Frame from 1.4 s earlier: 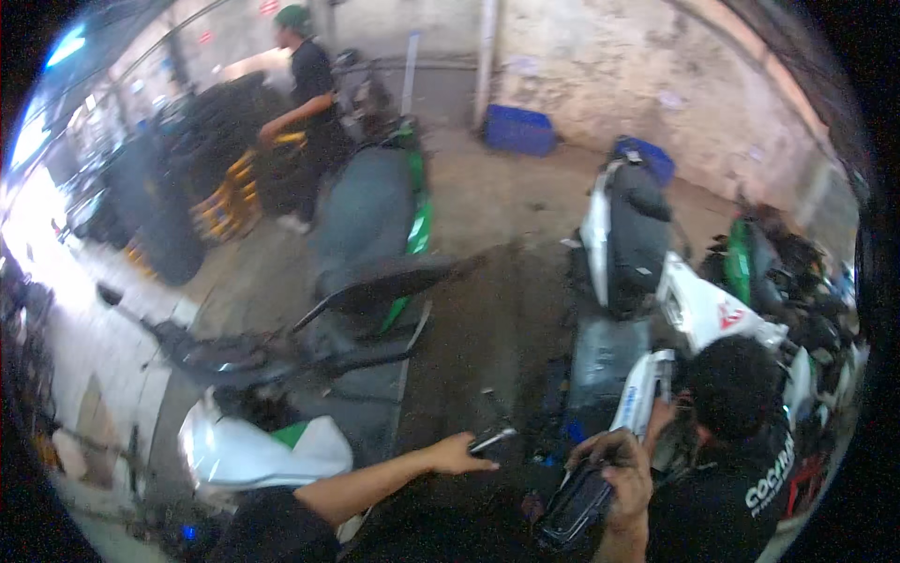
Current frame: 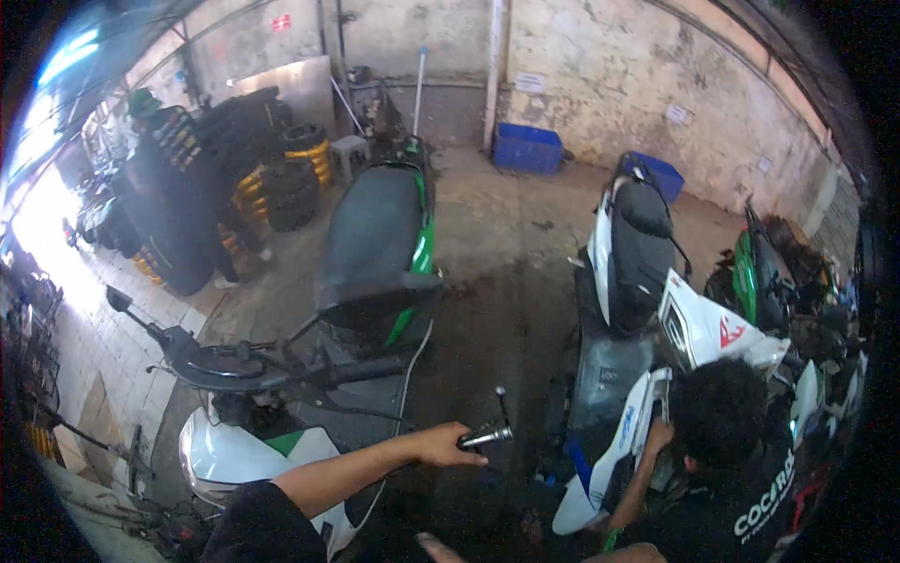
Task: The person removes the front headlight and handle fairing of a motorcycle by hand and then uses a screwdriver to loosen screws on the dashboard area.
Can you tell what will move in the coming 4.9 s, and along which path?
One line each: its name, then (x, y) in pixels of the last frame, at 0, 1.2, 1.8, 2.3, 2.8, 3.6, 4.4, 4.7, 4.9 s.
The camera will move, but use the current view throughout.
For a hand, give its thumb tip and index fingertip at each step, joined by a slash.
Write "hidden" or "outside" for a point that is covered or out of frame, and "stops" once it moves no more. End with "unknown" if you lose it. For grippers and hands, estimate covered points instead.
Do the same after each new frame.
chrome socket wrench: (484, 438) (464, 525) (395, 469) (361, 448) (342, 410) (362, 403) (359, 411) (352, 406) (343, 406)
long T-handle wrench: hidden (473, 514) (491, 523) (531, 503) hidden hidden (461, 456) (392, 427) (333, 408)
left hand: (484, 461)/(463, 454) (467, 536)/(470, 528) (402, 497)/(406, 484) (378, 445)/(361, 435) (345, 416)/(341, 402) (375, 397)/(361, 384) (362, 411)/(349, 400) (352, 408)/(359, 401) (338, 403)/(356, 406)
right hand: outside (498, 503)/(482, 504) (519, 505)/(523, 504) (527, 503)/(535, 499) (526, 475)/(533, 463) (521, 482)/(531, 470) (518, 450)/(527, 434) (457, 377)/(468, 377) (358, 362)/(369, 350)

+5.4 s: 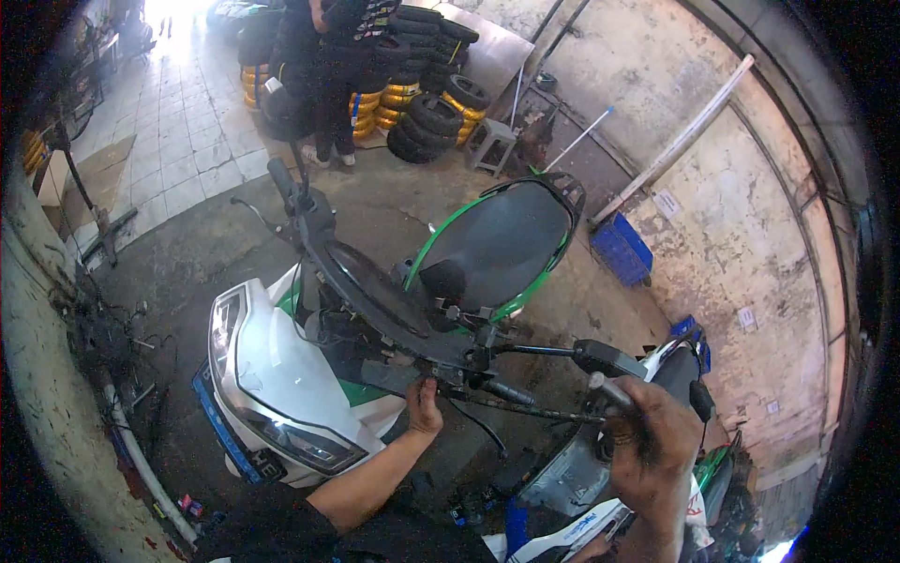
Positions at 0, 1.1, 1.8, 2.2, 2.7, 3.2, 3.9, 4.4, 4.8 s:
chrome socket wrench: (429, 381) hidden hidden hidden (421, 383) (449, 379) (431, 373) (435, 386) (433, 388)
long T-handle wrench: (555, 415) (605, 412) (594, 412) (576, 419) (551, 440) (574, 419) (553, 401) (563, 415) (573, 430)
left hand: (429, 380)/(432, 387) (379, 358)/(398, 340) (388, 362)/(407, 340) (417, 371)/(423, 352) (437, 385)/(422, 369) (459, 378)/(452, 371) (440, 373)/(441, 363) (449, 381)/(445, 366) (446, 382)/(447, 367)
right hand: (619, 416)/(620, 388) (586, 439)/(600, 393) (572, 424)/(576, 397) (633, 419)/(599, 386) (610, 493)/(589, 441) (647, 401)/(653, 352) (624, 409)/(631, 383) (634, 452)/(627, 404) (656, 377)/(676, 316)

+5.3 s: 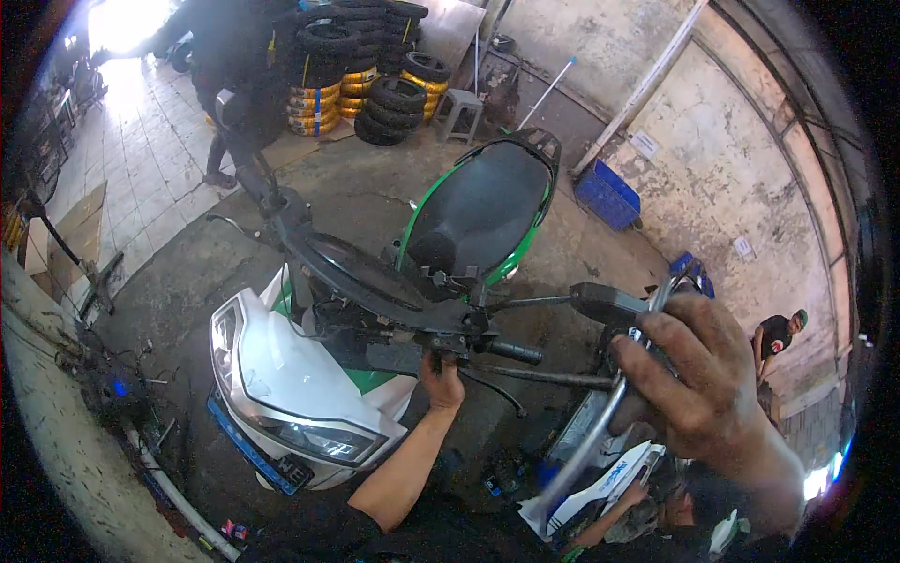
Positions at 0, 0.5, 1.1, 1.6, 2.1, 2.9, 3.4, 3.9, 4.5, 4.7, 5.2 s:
long T-handle wrench: (562, 379) (573, 351) (570, 356) (565, 362) (562, 363) (557, 354) (552, 352) (572, 355) (570, 350) (564, 347) (548, 351)
right hand: (624, 396)/(635, 344) (641, 316)/(632, 293) (638, 343)/(658, 332) (657, 381)/(638, 352) (646, 326)/(651, 273) (636, 338)/(638, 308) (643, 381)/(623, 339) (655, 289)/(648, 257) (641, 348)/(673, 340) (614, 351)/(633, 314) (628, 328)/(634, 296)

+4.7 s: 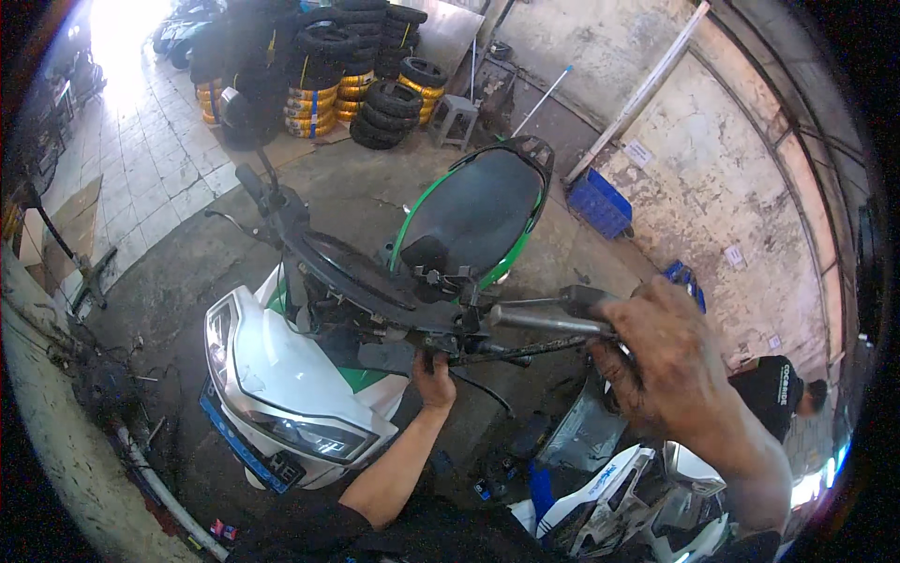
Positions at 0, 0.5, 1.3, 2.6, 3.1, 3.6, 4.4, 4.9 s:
chrome socket wrench: (429, 362) (433, 364) (430, 362) (437, 361) (431, 372) (428, 403) (429, 487) (465, 525)
long T-handle wrench: (555, 345) (541, 348) (514, 360) (536, 361) (629, 343) (512, 527) (495, 544) (458, 537)
left hand: (442, 353)/(434, 337) (444, 353)/(436, 340) (440, 357)/(437, 339) (445, 359)/(442, 339) (423, 361)/(428, 359) (394, 355)/(408, 364) (458, 467)/(454, 471) (491, 515)/(478, 502)
right hand: (602, 349)/(621, 314) (615, 326)/(622, 298) (595, 356)/(551, 356) (573, 319)/(595, 333) (727, 281)/(735, 315) (528, 512)/(532, 518) (496, 538)/(476, 544) (467, 528)/(453, 531)

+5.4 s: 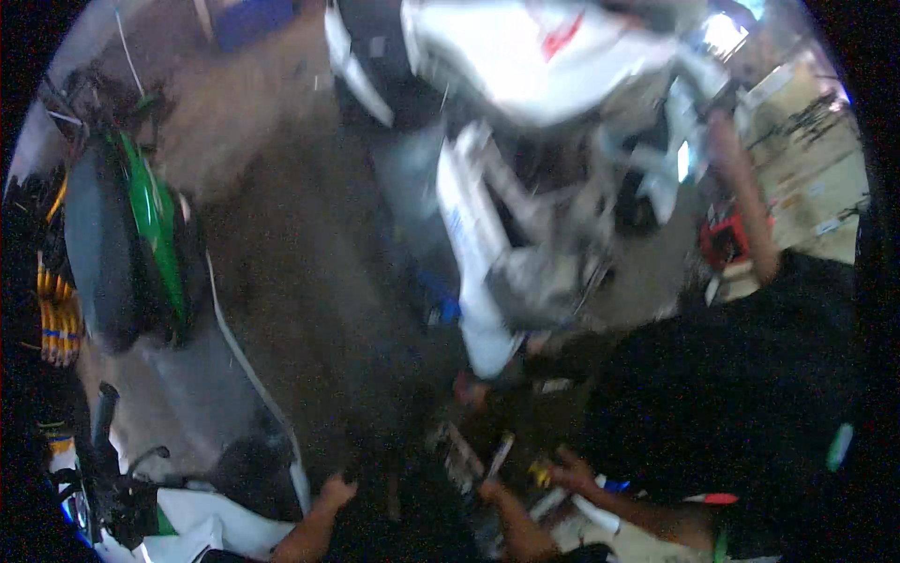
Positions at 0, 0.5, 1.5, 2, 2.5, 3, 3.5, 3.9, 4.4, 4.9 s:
long T-handle wrench: (464, 457) (452, 471) (451, 447) (456, 434) hidden hidden hidden hidden hidden hidden
left hand: (357, 484)/(346, 470) (362, 510)/(342, 502) (359, 505)/(341, 495) (359, 495)/(345, 484) (364, 479)/(347, 469) (358, 514)/(343, 499) outside/(344, 559) outside (146, 560)/(134, 554) (141, 531)/(127, 509)
right hand: (461, 462)/(467, 460) (461, 489)/(465, 490) (448, 462)/(452, 460) (448, 453)/(451, 449) (485, 403)/(491, 398) (458, 404)/(455, 393) (414, 468)/(408, 450) (396, 422)/(401, 408) (178, 547)/(176, 519) (158, 514)/(155, 491)

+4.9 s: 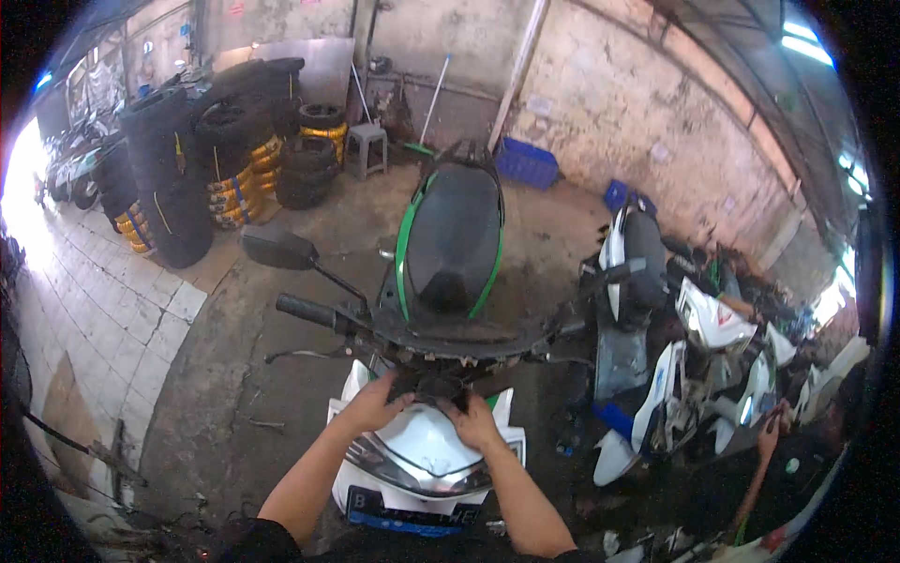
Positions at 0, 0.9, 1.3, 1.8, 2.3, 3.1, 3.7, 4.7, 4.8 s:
small black rectangular module: (439, 387) (422, 379) (425, 383) (420, 386) (413, 377) (392, 373) (423, 381) (422, 384) (382, 383)
left hand: (409, 396)/(399, 374) (429, 388)/(418, 378) (439, 390)/(420, 378) (426, 396)/(415, 377) (427, 404)/(421, 373) (413, 394)/(405, 373) (424, 363)/(411, 359) (419, 387)/(410, 386) (402, 385)/(395, 383)
right hand: (442, 402)/(451, 389) (461, 380)/(469, 373) (460, 381)/(468, 378) (456, 367)/(458, 371) (443, 362)/(450, 358) (413, 386)/(427, 375) (456, 375)/(459, 378) (470, 373)/(477, 364) (474, 379)/(480, 370)

